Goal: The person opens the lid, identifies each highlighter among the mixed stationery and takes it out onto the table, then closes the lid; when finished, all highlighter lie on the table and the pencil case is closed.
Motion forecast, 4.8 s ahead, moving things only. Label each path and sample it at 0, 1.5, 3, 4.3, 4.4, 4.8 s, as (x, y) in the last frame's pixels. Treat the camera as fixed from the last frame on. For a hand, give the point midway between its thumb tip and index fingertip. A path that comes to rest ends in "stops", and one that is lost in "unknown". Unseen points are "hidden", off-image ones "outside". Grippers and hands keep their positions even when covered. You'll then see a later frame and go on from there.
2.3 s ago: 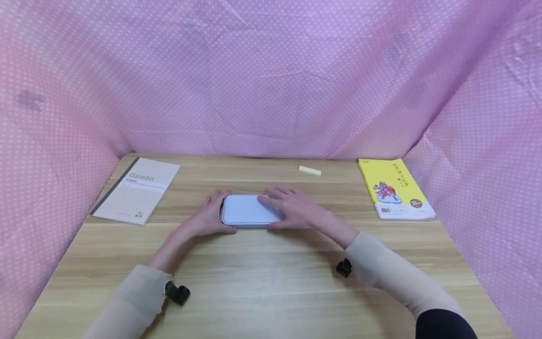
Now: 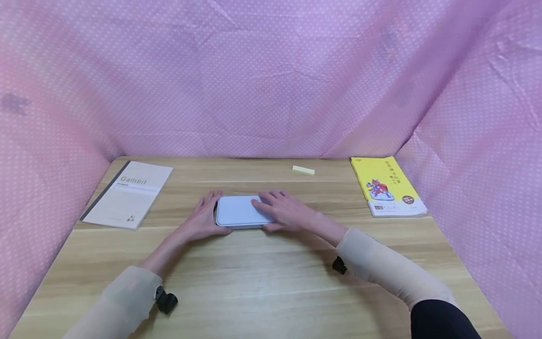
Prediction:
light blue pencil case with hinged lid: (252, 211) (253, 208) (254, 198) stops
right hand: (254, 216) (259, 199) (280, 167) (265, 194) (263, 198) (261, 207)

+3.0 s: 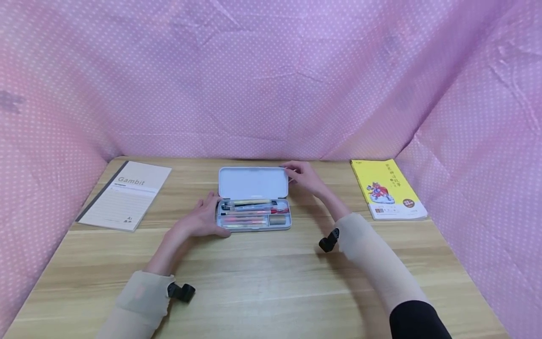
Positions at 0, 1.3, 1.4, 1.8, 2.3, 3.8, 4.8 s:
blue highlighter: (257, 206) (257, 206) (257, 206) (255, 207) (255, 207) (312, 189) (315, 194)
right hand: (280, 168) (266, 196) (264, 200) (262, 209) (262, 210) (321, 191) (323, 194)

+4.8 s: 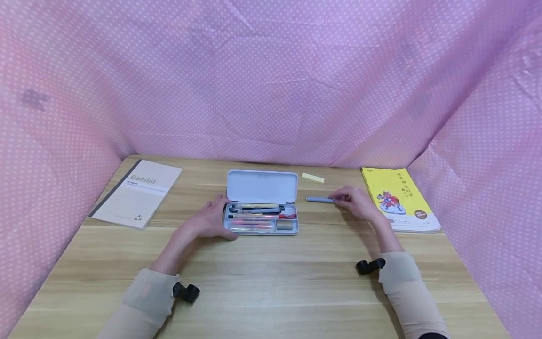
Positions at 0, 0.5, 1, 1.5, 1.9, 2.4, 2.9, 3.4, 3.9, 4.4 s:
right hand: (333, 201) (333, 201) (333, 201) (332, 198) (316, 187) (275, 198) (265, 209) (265, 214) stops

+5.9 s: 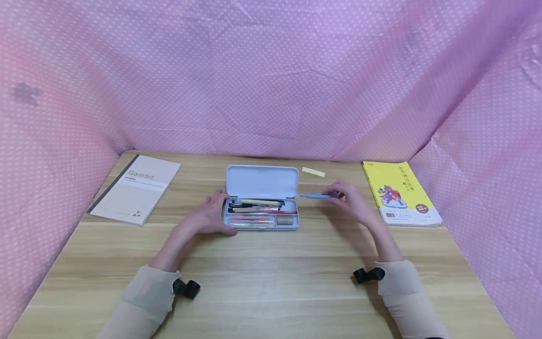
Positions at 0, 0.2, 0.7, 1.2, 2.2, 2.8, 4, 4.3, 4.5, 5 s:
blue highlighter: (318, 196) (326, 198) (326, 200) stops
right hand: (323, 199) (333, 199) (336, 201) (334, 204) (335, 204) (335, 204) (337, 203) (337, 203) (334, 201) (291, 196)

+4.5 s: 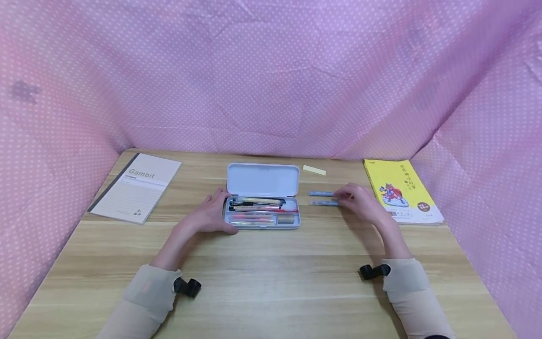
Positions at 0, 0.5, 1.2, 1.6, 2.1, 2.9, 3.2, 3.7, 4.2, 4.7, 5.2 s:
pale yellow highlighter: (261, 201) (261, 201) (261, 201) (261, 201) (261, 204) (262, 204) (261, 204) (261, 204) (262, 205) (265, 203) (309, 206)
right hand: (335, 200) (292, 194) (265, 203) (265, 204) (265, 206) (266, 207) (267, 207) (267, 207) (266, 208) (273, 205) (319, 208)

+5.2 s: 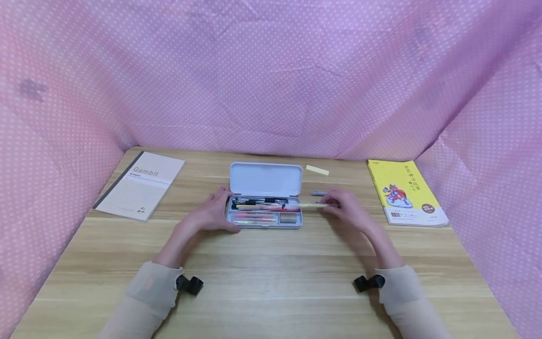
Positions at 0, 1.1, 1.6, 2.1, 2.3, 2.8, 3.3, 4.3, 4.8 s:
pale yellow highlighter: (312, 205) (332, 211) (332, 212) (332, 212) (332, 212) (331, 211) (336, 209) stops
right hand: (321, 208) (340, 213) (340, 214) (340, 213) (340, 213) (337, 211) (285, 198) (262, 208) (263, 211)

